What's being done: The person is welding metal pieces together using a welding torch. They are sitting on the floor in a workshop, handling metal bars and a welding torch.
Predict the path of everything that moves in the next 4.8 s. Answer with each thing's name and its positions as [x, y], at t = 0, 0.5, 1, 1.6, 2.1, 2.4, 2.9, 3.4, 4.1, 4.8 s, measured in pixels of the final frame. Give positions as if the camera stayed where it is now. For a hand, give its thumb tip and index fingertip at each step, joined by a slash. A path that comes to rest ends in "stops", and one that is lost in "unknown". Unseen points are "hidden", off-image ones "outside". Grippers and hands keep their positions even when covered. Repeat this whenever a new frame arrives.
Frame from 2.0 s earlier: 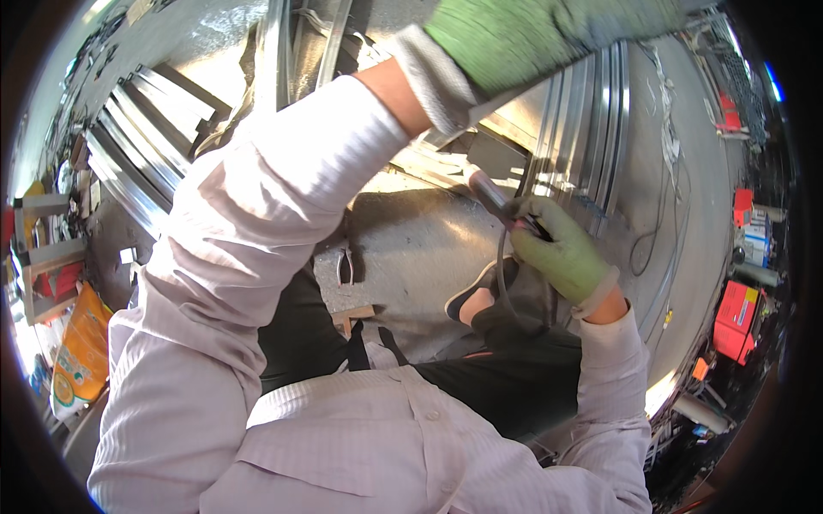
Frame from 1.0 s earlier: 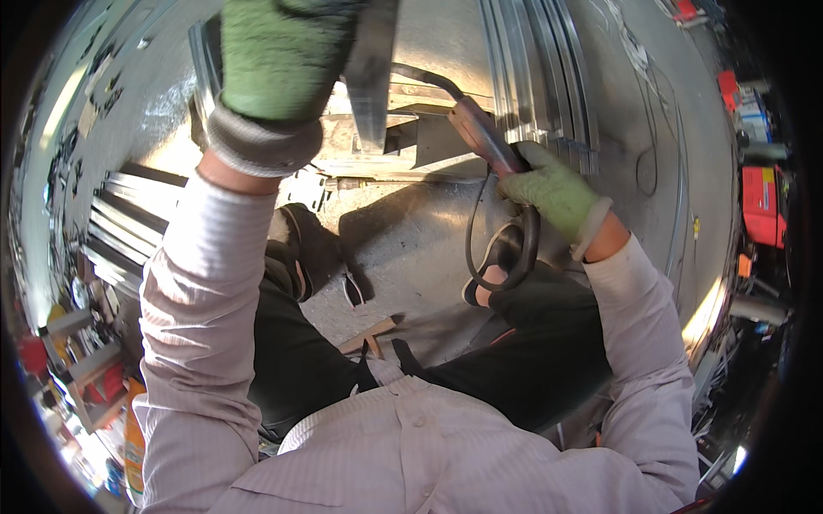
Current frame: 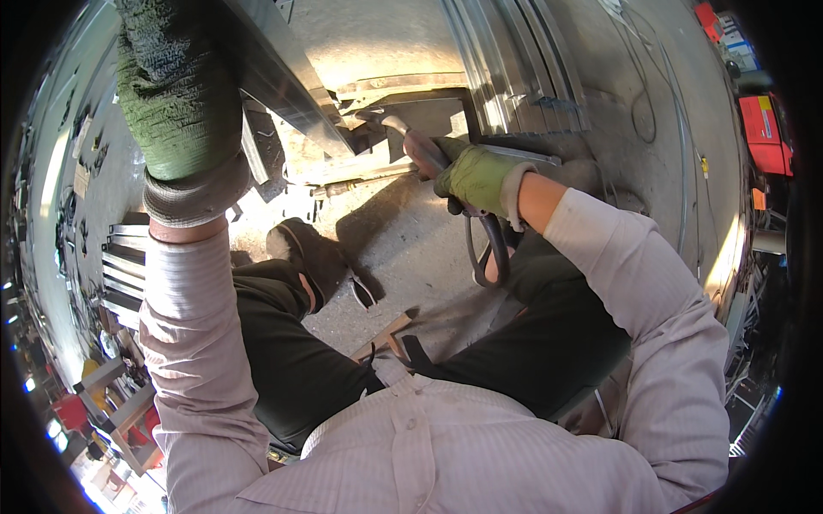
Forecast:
welding torch with red handle: [426, 154] [420, 161] [422, 162] [421, 162] [421, 161] [420, 161] [419, 160] [434, 157] [385, 215] [378, 208]
square steel tube with end plate: [264, 58] [266, 57] [266, 59] [266, 58] [264, 59] [265, 59] [265, 60] [254, 70] [235, 129] [257, 139]
right hand: [432, 184]/[421, 155] [418, 191]/[414, 164] [419, 190]/[414, 165] [420, 192]/[417, 168] [423, 192]/[419, 173] [423, 190]/[419, 176] [423, 192]/[420, 173] [433, 185]/[432, 178] [397, 243]/[401, 202] [392, 231]/[393, 192]

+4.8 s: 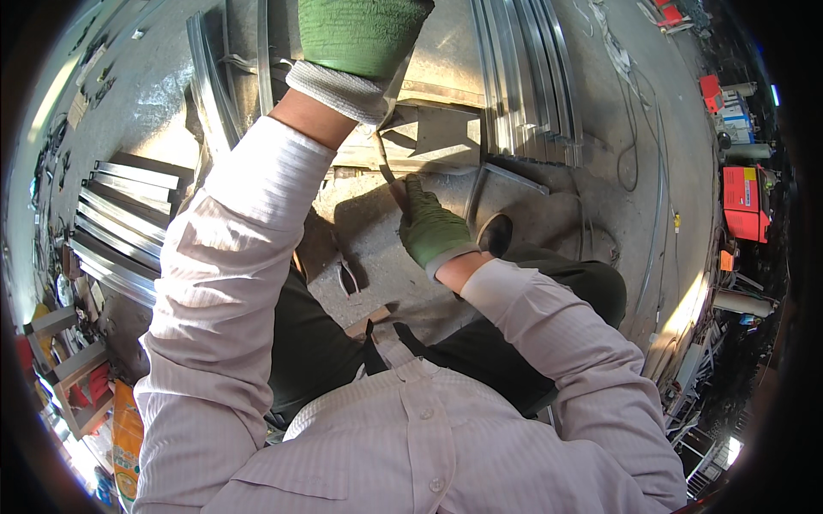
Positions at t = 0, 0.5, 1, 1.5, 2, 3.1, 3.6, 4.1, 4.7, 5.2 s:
welding torch with red handle: [397, 191] [394, 194] [392, 195] [392, 195] [392, 195] [437, 177] [448, 138] [441, 153] [504, 107] [504, 103]
square steel tube with end plate: [399, 71] [395, 73] [396, 74] [396, 75] [396, 75] [334, 29] [254, 106] [294, 136] [300, 128] [310, 127]
left hand: outside outside outside outside outside outside [198, 76]/[214, 78] [258, 175]/[250, 157] [270, 139]/[266, 137] [278, 159]/[284, 143]
right hand: [408, 214]/[413, 180] [405, 217]/[409, 183] [403, 214]/[408, 184] [406, 219]/[410, 183] [403, 216]/[407, 181] [442, 206]/[450, 167] [448, 172]/[456, 125] [439, 189]/[450, 132] [492, 142]/[496, 99] [494, 132]/[492, 104]

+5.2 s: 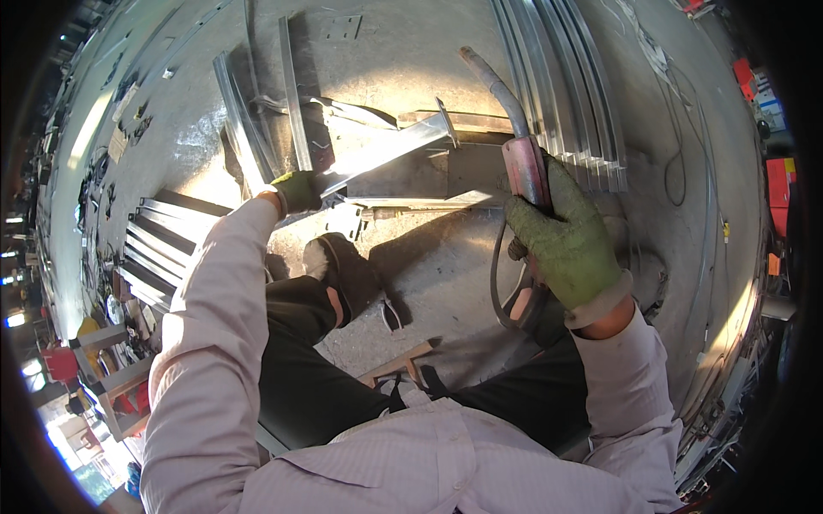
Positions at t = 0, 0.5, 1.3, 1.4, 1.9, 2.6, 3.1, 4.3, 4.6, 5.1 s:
welding torch with red handle: [525, 164] [537, 198] [499, 197] stops
square steel tube with end plate: [345, 171] [323, 202] stops
left hand: [316, 205]/[321, 188] [292, 227]/[292, 215] [289, 235]/[287, 222] [290, 234]/[287, 221] [288, 234]/[286, 221] [289, 236]/[287, 221] [287, 232]/[284, 226] stops
right hand: [512, 203]/[513, 164] [528, 233]/[527, 182] [501, 221]/[500, 210] [500, 220]/[500, 213] [497, 214]/[500, 208] [495, 214]/[499, 206] [495, 215]/[499, 206] [496, 217]/[501, 208] stops

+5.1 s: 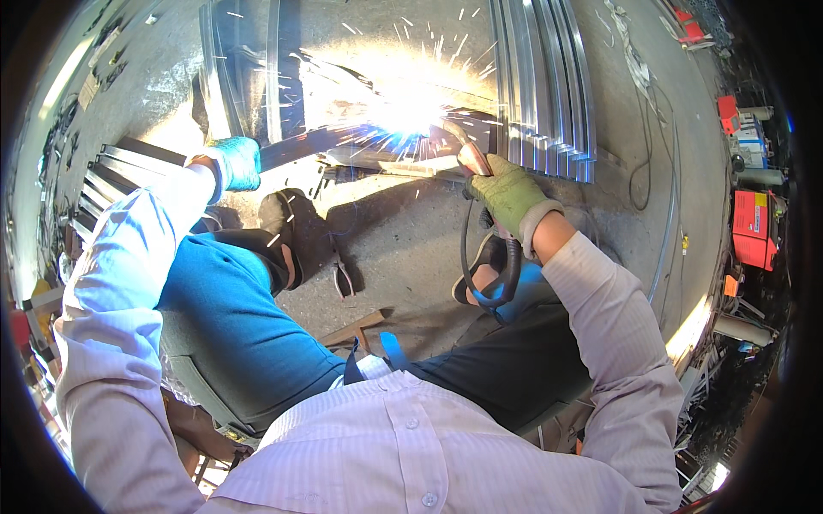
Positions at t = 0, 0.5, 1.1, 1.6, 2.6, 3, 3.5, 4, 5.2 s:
welding torch with red handle: [472, 159] [472, 159] [474, 161] [473, 161] [474, 165] [479, 166] [476, 167] [475, 167] [393, 215]
left hand: [248, 177]/[244, 173] [248, 179]/[244, 173] [246, 178]/[244, 171] [247, 178]/[244, 173] [249, 178]/[246, 169] [248, 178]/[249, 165] [247, 178]/[243, 173] [248, 180]/[244, 173] [255, 202]/[257, 183]
right hand: [471, 181]/[472, 176] [470, 180]/[473, 175] [472, 184]/[475, 178] [472, 184]/[474, 174] [469, 182]/[475, 180] [472, 184]/[477, 186] [472, 190]/[474, 186] [472, 190]/[473, 186] [430, 241]/[436, 207]

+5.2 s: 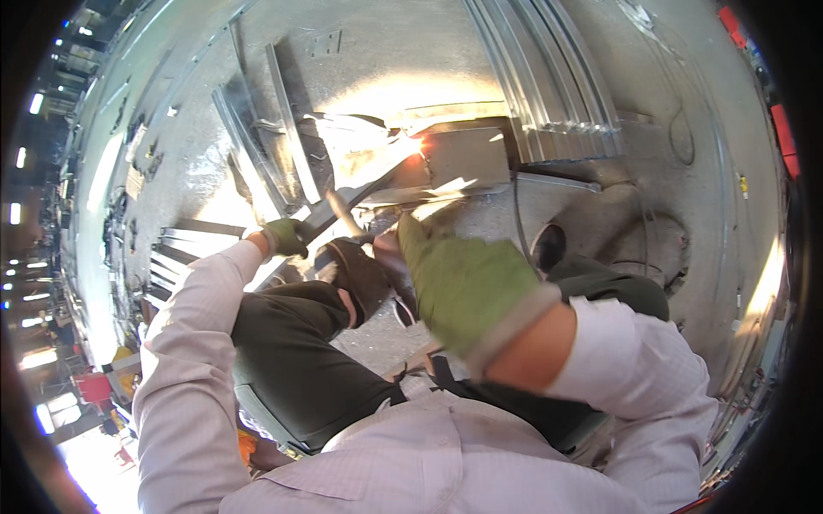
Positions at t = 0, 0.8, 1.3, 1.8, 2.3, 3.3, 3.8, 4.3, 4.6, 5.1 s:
welding torch with red handle: [388, 254] [336, 276] [325, 265] [457, 189] [478, 167] [454, 181] [449, 179] [470, 165] [464, 167] [456, 167]
left hand: [305, 258]/[304, 240] [305, 251]/[307, 249] [311, 264]/[303, 221] [313, 248]/[314, 232] [307, 234]/[316, 226] [302, 226]/[297, 219] [303, 246]/[301, 218] [291, 240]/[292, 224] [289, 240]/[291, 226] [286, 233]/[289, 221]
right hand: [426, 270]/[429, 237] [443, 279]/[436, 236] [464, 263]/[458, 221] [485, 224]/[480, 185] [481, 189]/[487, 169] [460, 205]/[471, 193] [457, 200]/[468, 188] [471, 190]/[482, 184] [464, 189]/[479, 186] [451, 182]/[470, 184]

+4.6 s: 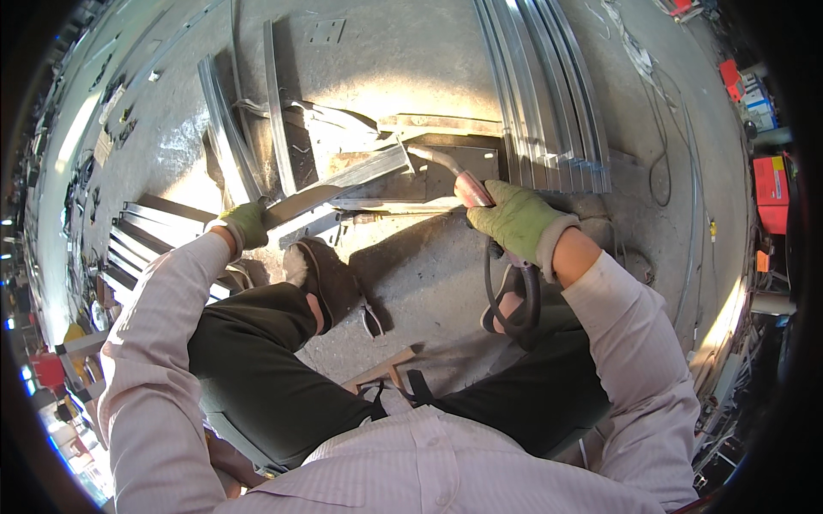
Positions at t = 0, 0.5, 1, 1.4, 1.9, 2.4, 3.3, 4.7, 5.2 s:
right hand: [468, 214]/[480, 211] [454, 204]/[468, 207] [452, 203]/[467, 206] [454, 207]/[466, 205] [451, 202]/[466, 203] [452, 207]/[465, 203] [456, 203]/[467, 208] [461, 213]/[471, 211] [466, 220]/[472, 216]

